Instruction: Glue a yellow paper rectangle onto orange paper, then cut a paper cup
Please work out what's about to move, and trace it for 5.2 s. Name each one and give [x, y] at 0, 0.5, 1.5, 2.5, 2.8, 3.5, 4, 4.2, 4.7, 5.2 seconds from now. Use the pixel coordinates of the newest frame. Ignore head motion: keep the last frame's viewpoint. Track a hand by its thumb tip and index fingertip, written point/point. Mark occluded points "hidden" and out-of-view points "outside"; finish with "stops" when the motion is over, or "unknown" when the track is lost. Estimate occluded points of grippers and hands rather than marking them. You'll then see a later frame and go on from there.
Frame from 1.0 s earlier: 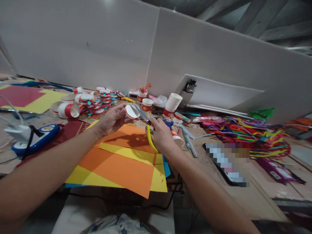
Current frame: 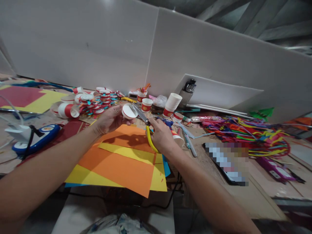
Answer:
left hand: [125, 104]/[133, 108] [128, 111]/[135, 109] [126, 108]/[134, 111] [128, 110]/[136, 111] [125, 106]/[133, 110] [126, 108]/[134, 111] [122, 100]/[134, 109] [124, 105]/[132, 106] [124, 105]/[133, 111] [122, 101]/[131, 107]

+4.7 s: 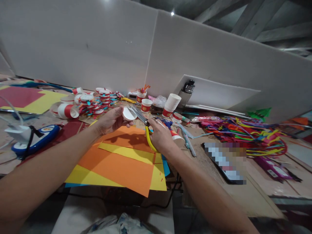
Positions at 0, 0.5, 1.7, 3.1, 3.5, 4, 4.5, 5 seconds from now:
left hand: [124, 105]/[133, 111] [122, 101]/[131, 107] [126, 109]/[133, 115] [127, 110]/[132, 105] [129, 113]/[135, 109] stops
right hand: [148, 130]/[146, 123] [148, 130]/[145, 124] [146, 131]/[145, 124] [145, 126]/[147, 116] [146, 127]/[146, 117] [146, 128]/[146, 120] stops

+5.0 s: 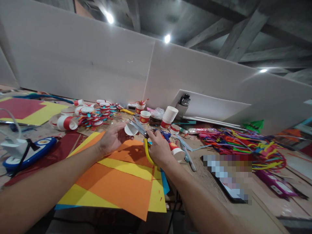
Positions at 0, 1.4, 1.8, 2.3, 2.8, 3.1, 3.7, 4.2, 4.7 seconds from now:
left hand: [127, 124]/[134, 122] [127, 122]/[133, 127] [126, 120]/[132, 127] [127, 122]/[134, 128] [125, 120]/[133, 130] [123, 117]/[134, 130] [126, 120]/[133, 126] [125, 119]/[132, 126] [125, 119]/[132, 123]

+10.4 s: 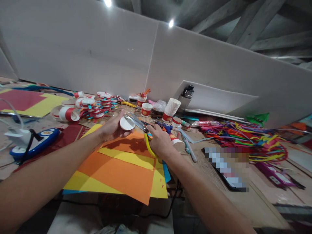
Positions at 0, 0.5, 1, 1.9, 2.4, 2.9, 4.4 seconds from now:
yellow-handled scissors: [145, 129] [148, 127] [149, 125] [173, 117] [178, 116] [183, 113] [154, 118]
round white cup base: [127, 123] [131, 119] [132, 121] [115, 122] [112, 122] stops
red and white paper cup: [177, 143] [177, 143] [177, 143] [170, 145] [170, 145] [160, 135] [142, 119]
left hand: [126, 109]/[132, 124] [131, 116]/[135, 114] [133, 126]/[135, 114] [117, 119]/[119, 118] [157, 144]/[157, 134] [159, 145]/[159, 128] [137, 121]/[140, 117]
right hand: [147, 136]/[146, 127] [146, 131]/[145, 132] [144, 129]/[146, 129] [165, 119]/[169, 115] [170, 116]/[171, 115] [172, 117]/[178, 110] [146, 125]/[150, 115]

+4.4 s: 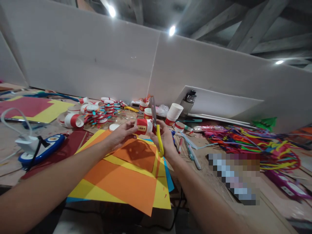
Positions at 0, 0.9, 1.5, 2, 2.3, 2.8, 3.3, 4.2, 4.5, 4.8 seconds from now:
yellow-handled scissors: [156, 125] [152, 126] [150, 129] [145, 135] stops
red and white paper cup: [144, 127] [135, 121] [129, 119] [126, 116] stops
left hand: [139, 127]/[142, 123] [138, 127]/[132, 114] [134, 121]/[128, 115] [127, 117]/[122, 110] [127, 116]/[123, 109] stops
right hand: [148, 132]/[152, 122] [145, 134]/[148, 126] [145, 134]/[146, 130] [140, 141]/[143, 135] [140, 140]/[142, 138] [142, 140]/[143, 141] [142, 140]/[142, 142] [144, 141]/[142, 142] stops

